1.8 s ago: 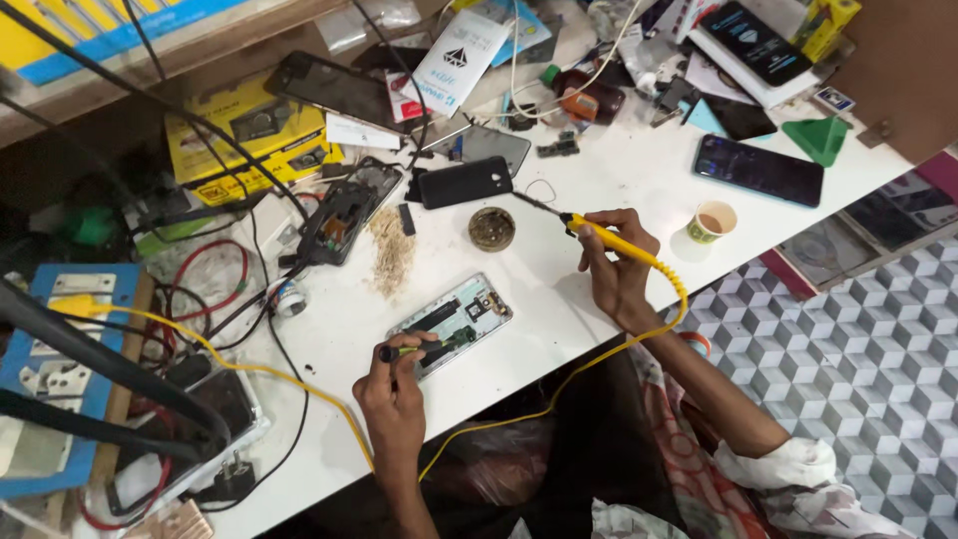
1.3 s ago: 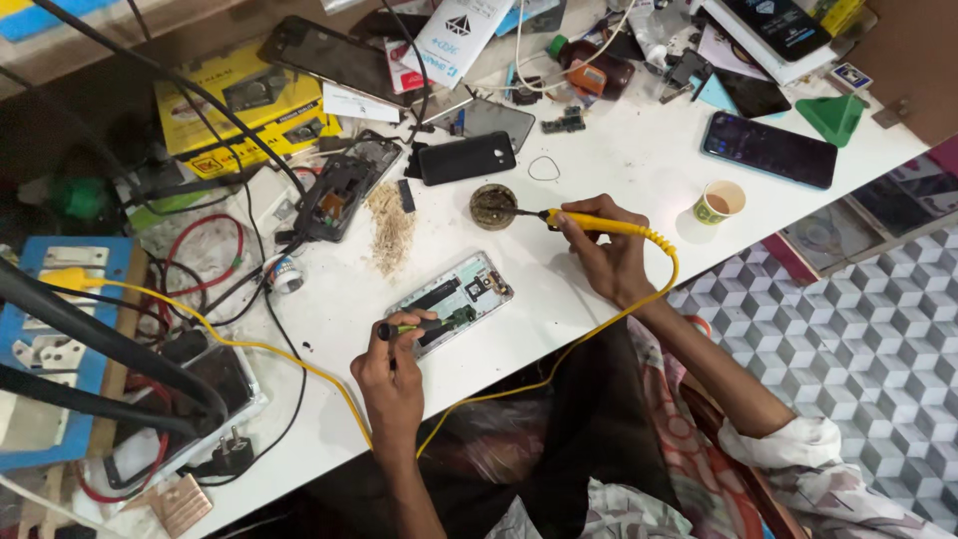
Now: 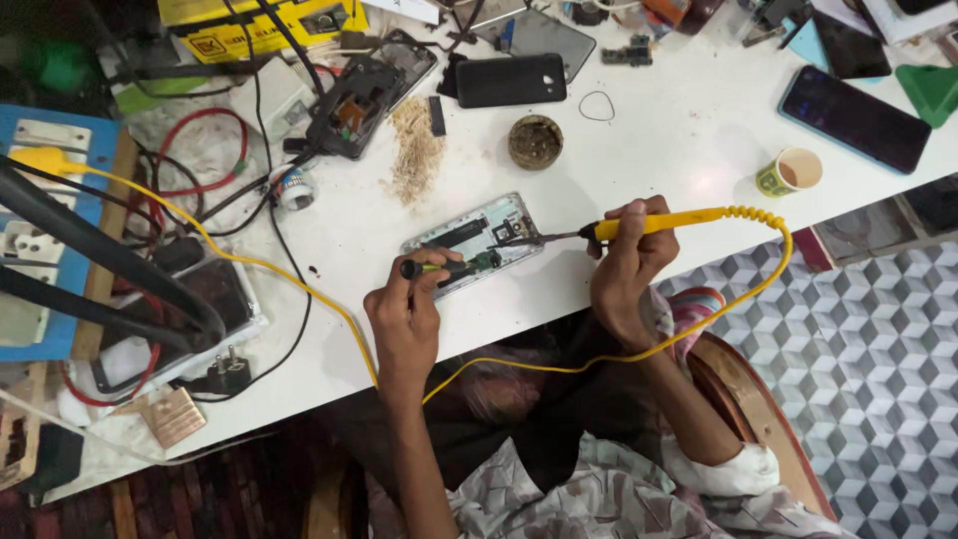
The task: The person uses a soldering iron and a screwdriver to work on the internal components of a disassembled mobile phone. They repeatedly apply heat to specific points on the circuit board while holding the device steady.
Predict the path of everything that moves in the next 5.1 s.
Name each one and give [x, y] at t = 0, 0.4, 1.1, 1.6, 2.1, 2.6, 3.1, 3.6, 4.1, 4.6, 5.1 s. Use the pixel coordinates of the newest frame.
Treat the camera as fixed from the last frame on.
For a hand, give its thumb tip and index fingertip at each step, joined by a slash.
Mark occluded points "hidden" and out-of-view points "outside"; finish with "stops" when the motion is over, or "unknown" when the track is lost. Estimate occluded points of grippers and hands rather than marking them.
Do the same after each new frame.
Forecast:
yellow soldering iron: [621, 228] [622, 225] [614, 224] [598, 233] [606, 279] [592, 250] [573, 243] [592, 245] [578, 251] [595, 267] [595, 273]
black and green screwdriver: [428, 268] [427, 272] [426, 275] [430, 276] [410, 284] [418, 277] [395, 284] [389, 283] [389, 286] [393, 285] [398, 276]
small green circuit board: [482, 262] [482, 262] [482, 262] [482, 262] [472, 266] [463, 239] [468, 237] [470, 238] [468, 269] [451, 280] [451, 280]
left hand: [425, 263]/[437, 257] [422, 266]/[436, 259] [424, 269]/[437, 261] [421, 269]/[437, 263] [409, 280]/[421, 265] [419, 280]/[425, 271] [391, 282]/[402, 271] [390, 282]/[399, 273] [387, 290]/[398, 284] [394, 285]/[406, 280] [394, 283]/[405, 271]
right hand: [639, 206]/[615, 222] [642, 197]/[618, 221] [635, 196]/[612, 222] [606, 203]/[599, 225] [617, 258]/[606, 269] [602, 241]/[598, 244] [576, 226]/[574, 235] [603, 223]/[590, 236] [585, 231]/[574, 246] [609, 242]/[595, 256] [614, 246]/[594, 266]

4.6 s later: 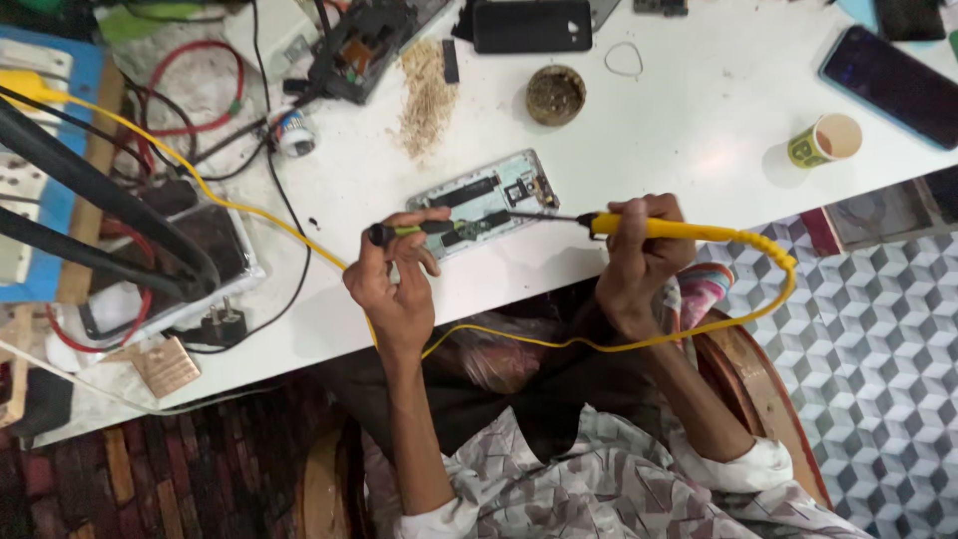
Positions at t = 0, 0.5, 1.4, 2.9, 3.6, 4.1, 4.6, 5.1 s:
yellow soldering iron: [620, 225] [619, 232] [644, 202] [623, 212] [655, 205] [667, 126] [665, 121] [658, 158]
black and green screwdriver: [404, 231] [410, 221] [422, 230] [426, 225] [433, 223] [423, 226] [415, 223] [424, 218]
left hand: [406, 230]/[419, 226] [405, 228]/[418, 216] [420, 227]/[427, 225] [424, 227]/[430, 218] [431, 217]/[433, 217] [423, 224]/[431, 213] stops
right hand: [638, 198]/[621, 213] [642, 203]/[617, 224] [666, 187]/[650, 192] [643, 185]/[623, 208] [681, 167]/[657, 187] [669, 99]/[666, 119] [667, 105]/[659, 118] [647, 157]/[657, 136]

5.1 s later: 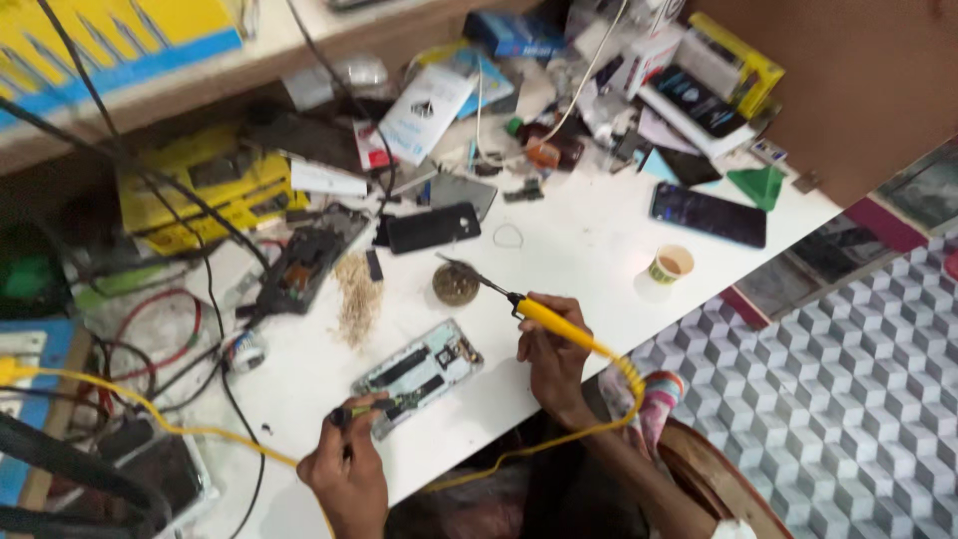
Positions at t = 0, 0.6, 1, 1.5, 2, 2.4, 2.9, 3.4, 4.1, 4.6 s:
yellow soldering iron: [539, 313] [553, 327] [547, 340] [530, 353] [525, 361] [524, 361] [526, 357] [523, 345] outside [800, 511]
black and green screwdriver: [361, 410] [355, 409] [351, 421] [361, 399] [350, 409] [352, 407] [347, 411] [343, 406] [345, 416] [348, 432]
left hand: [361, 411]/[363, 401] [352, 423]/[360, 416] [353, 418]/[362, 418] [357, 394]/[363, 384] [356, 406]/[361, 401] [353, 407]/[354, 397] [350, 402]/[348, 397] [347, 407]/[349, 401] [381, 402]/[382, 395] [370, 384]/[371, 372]
right hand: [530, 315]/[534, 297] [551, 315]/[549, 332] [540, 318]/[540, 339] [529, 327]/[524, 347] [523, 342]/[516, 362] [518, 342]/[509, 360] [518, 326]/[512, 347] [519, 332]/[513, 349] [687, 512]/[700, 529] [797, 518]/[806, 515]

